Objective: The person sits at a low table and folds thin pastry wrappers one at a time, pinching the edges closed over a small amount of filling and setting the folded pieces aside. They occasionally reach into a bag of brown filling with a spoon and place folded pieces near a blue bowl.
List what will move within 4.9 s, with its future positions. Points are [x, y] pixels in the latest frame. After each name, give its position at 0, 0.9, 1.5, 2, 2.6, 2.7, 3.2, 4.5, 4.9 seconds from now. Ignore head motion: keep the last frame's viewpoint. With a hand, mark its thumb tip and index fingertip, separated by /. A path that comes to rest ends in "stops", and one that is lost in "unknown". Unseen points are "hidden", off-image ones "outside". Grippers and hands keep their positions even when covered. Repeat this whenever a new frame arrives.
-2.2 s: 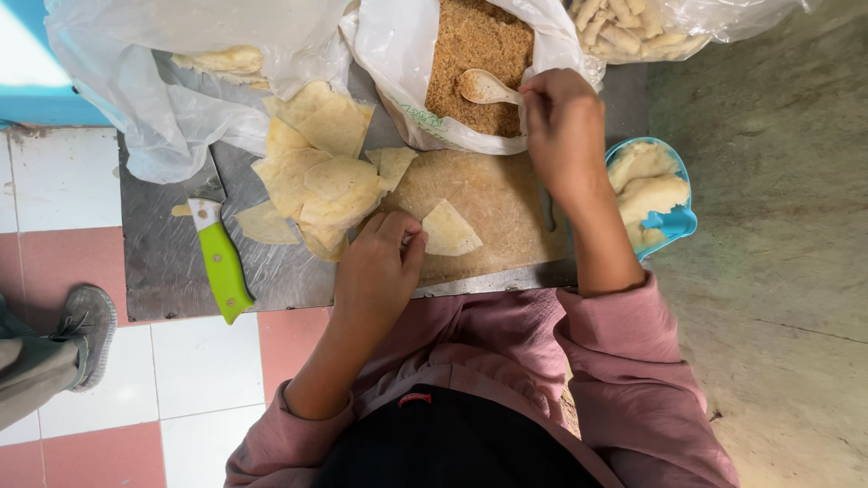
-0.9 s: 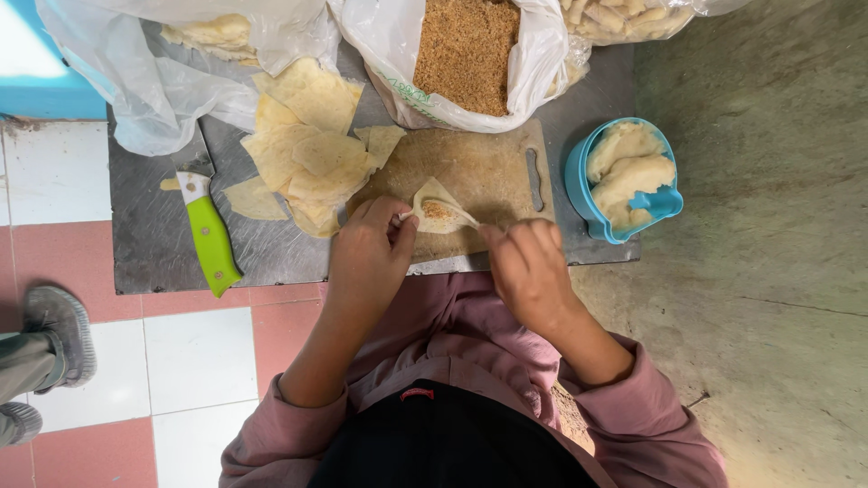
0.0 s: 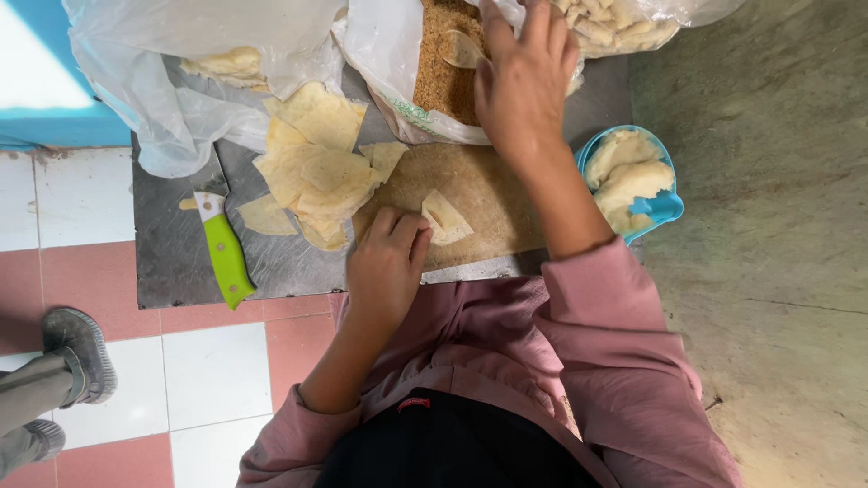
thin pastry wrapper: [445, 220] [439, 220] [435, 214] [437, 210] [434, 210] [434, 209] [432, 209] stops
left hand: [427, 230]/[423, 225] [429, 232]/[423, 221] [428, 245]/[425, 231] [433, 229]/[425, 222] [425, 235]/[423, 225] [427, 228]/[424, 221] [419, 234]/[422, 219] [424, 218]/[425, 214] [416, 216]/[420, 199]
right hand: [492, 66]/[496, 25] [453, 229]/[458, 212] [448, 234]/[451, 227] [446, 229]/[451, 221] [442, 229]/[447, 219] [444, 224]/[452, 214] [441, 231]/[441, 216] [439, 218]/[442, 209] [438, 229]/[439, 210]

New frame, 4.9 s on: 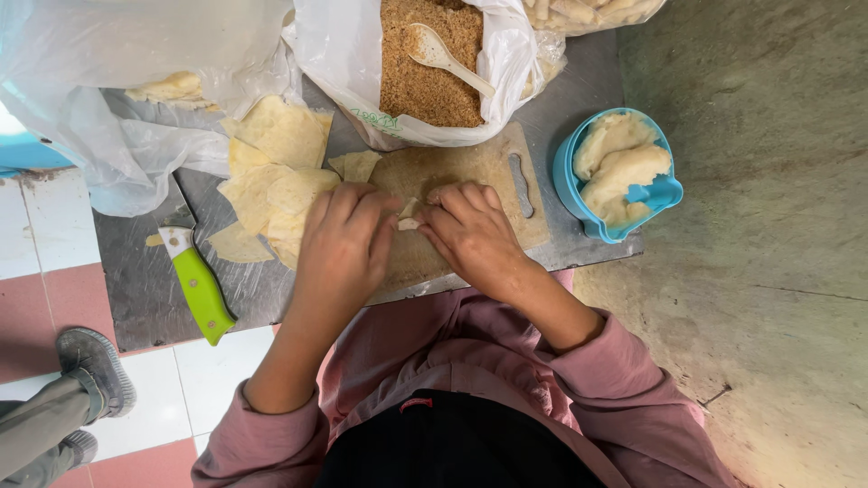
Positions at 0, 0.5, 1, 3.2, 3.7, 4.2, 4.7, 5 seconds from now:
thin pastry wrapper: hidden hidden hidden [344, 162] [435, 200] [400, 196] [398, 218] [412, 214]
left hand: [396, 225]/[398, 207] [407, 225]/[403, 215] [397, 216]/[390, 205] [334, 188]/[319, 175] [417, 218]/[409, 199] [395, 219]/[391, 206] [388, 224]/[362, 206] [400, 218]/[392, 211]
right hand: [423, 233]/[422, 213] [425, 228]/[421, 208] [420, 224]/[407, 199] outside [462, 181]/[463, 111] [470, 199]/[479, 135] [594, 244]/[601, 236] [592, 240]/[600, 223]

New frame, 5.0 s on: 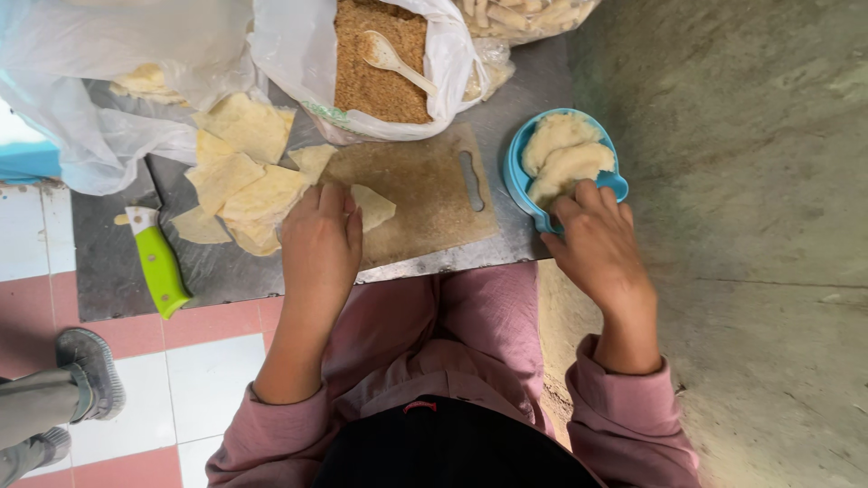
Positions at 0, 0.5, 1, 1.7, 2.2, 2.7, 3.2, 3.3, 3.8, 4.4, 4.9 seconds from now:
white plastic spoon: [395, 62] [395, 62] [395, 62] [395, 62] [402, 83] [404, 72] [434, 161] [432, 196] [397, 239] [389, 73] [384, 85]
thin pastry wrapper: [369, 207] [399, 213] [387, 214] [404, 212] [400, 214] stops
left hand: [357, 211]/[349, 203] [377, 213]/[367, 182] [370, 221]/[353, 194] [381, 217]/[373, 217] [376, 214]/[374, 197] [366, 213]/[360, 195] [364, 221]/[356, 201] [363, 223]/[355, 201] [367, 222]/[352, 191] [375, 221]/[365, 187] [387, 228]/[382, 216]
right hand: [548, 239]/[556, 222] [521, 237]/[530, 215] [441, 214]/[395, 179] [448, 93]/[452, 59] [445, 76]/[433, 20] [442, 56]/[471, 7] [490, 150]/[521, 112] [487, 191]/[517, 151] [430, 285]/[420, 282] [433, 97]/[453, 46] [420, 222]/[432, 219]

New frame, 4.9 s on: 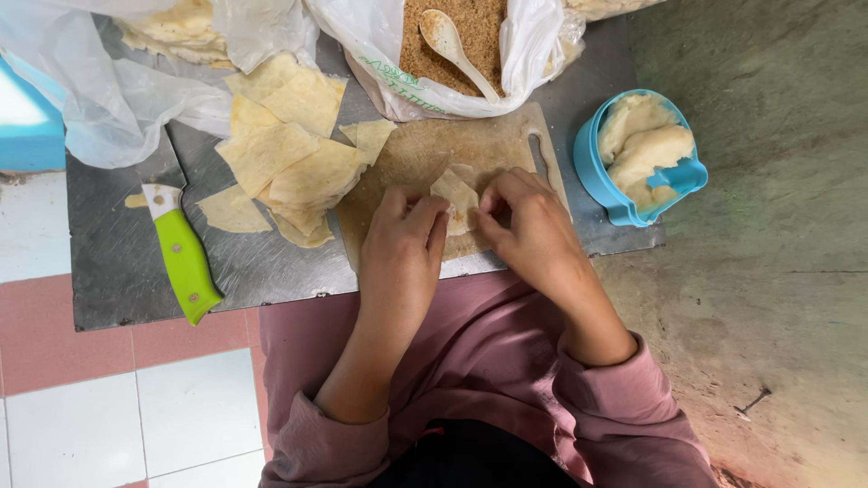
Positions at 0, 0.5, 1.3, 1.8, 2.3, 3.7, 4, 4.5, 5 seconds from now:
thin pastry wrapper: [456, 202] [454, 203] [449, 196] [447, 197] [446, 194] [445, 185] [449, 184] [433, 164] hidden
left hand: [447, 218]/[442, 204] [441, 218]/[439, 193] [441, 220]/[438, 209] [439, 228]/[434, 215] [428, 217]/[436, 199] [429, 210]/[435, 190] [431, 212]/[434, 166] [338, 173]/[306, 118] [254, 139]/[274, 152]
right hand: [478, 213]/[493, 209] [463, 209]/[472, 189] [463, 215]/[468, 208] [456, 228]/[457, 213] [454, 207]/[457, 198] [451, 206]/[461, 175] [474, 224]/[467, 160] [442, 181]/[444, 99] outside

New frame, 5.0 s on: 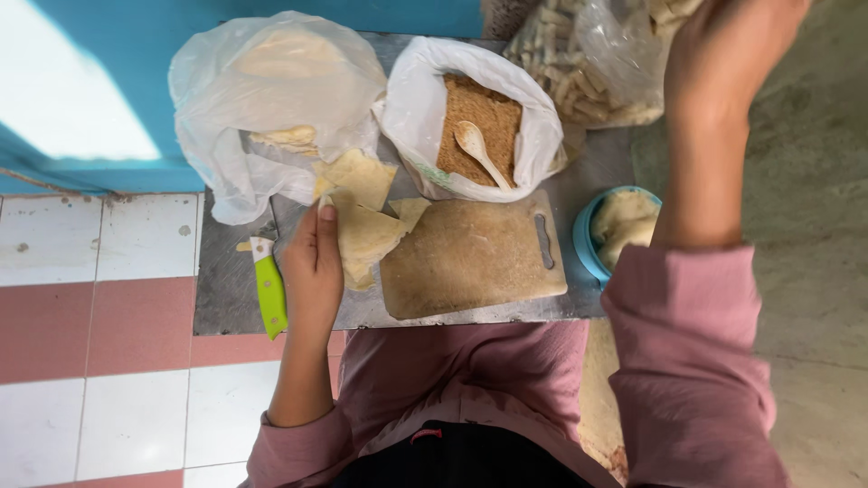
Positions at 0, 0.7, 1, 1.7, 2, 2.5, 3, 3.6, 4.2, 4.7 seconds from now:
thin pastry wrapper: hidden hidden [412, 251] [339, 248] [301, 208] stops
thin pastry wrapper: [347, 217] [436, 241] [459, 249] [406, 216] [436, 243] [454, 258] [465, 258] [460, 257] [492, 275] [447, 269]
left hand: [327, 212]/[339, 218] [433, 272]/[439, 244] [377, 246]/[396, 235] [364, 261]/[347, 236] [415, 280]/[404, 254] [451, 276]/[446, 255] [459, 284]/[455, 260] [452, 290]/[445, 247] [347, 239]/[330, 206] [427, 267]/[447, 261]
right hand: outside [449, 255]/[482, 191] [494, 240]/[517, 199] [405, 231]/[416, 175] [458, 254]/[475, 202] [466, 290]/[496, 230] [464, 281]/[502, 225] [463, 281]/[502, 224] [515, 271]/[524, 222] [485, 292]/[496, 249]

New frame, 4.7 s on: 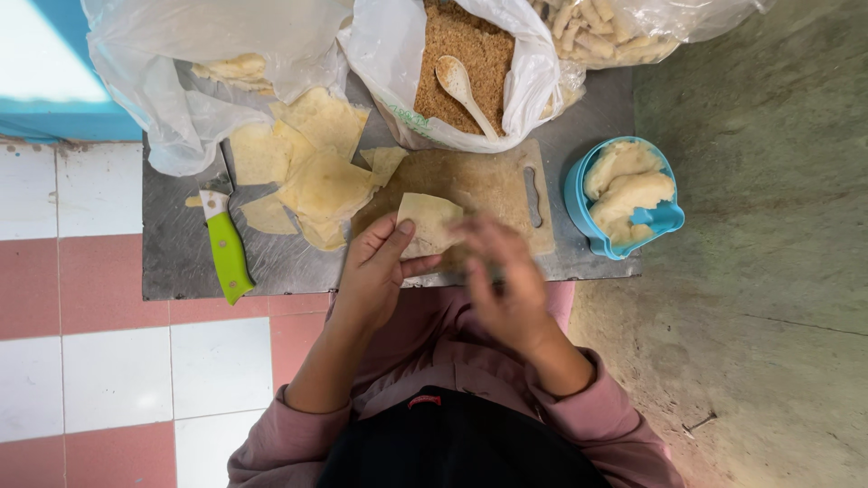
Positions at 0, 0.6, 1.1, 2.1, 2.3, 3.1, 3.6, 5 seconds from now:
torn thin pastry wrapper: hidden hidden hidden hidden [494, 229] [565, 149] [571, 176] [570, 177]
thin pastry wrapper: [427, 225] [452, 222] [440, 235] [450, 244] [450, 239] [465, 234] [511, 214] [455, 239]
left hand: [405, 223]/[428, 216] [422, 248]/[433, 224] [436, 259]/[439, 231] [442, 258]/[442, 248] [410, 253]/[416, 250] [457, 231]/[439, 209] [490, 217]/[486, 205] [430, 245]/[422, 241]
right hand: [468, 251]/[480, 203] [488, 226]/[515, 184] [456, 257]/[466, 219] [476, 245]/[500, 203] [516, 218]/[525, 189] [527, 195]/[540, 151] [594, 195]/[605, 165] [503, 261]/[461, 225]

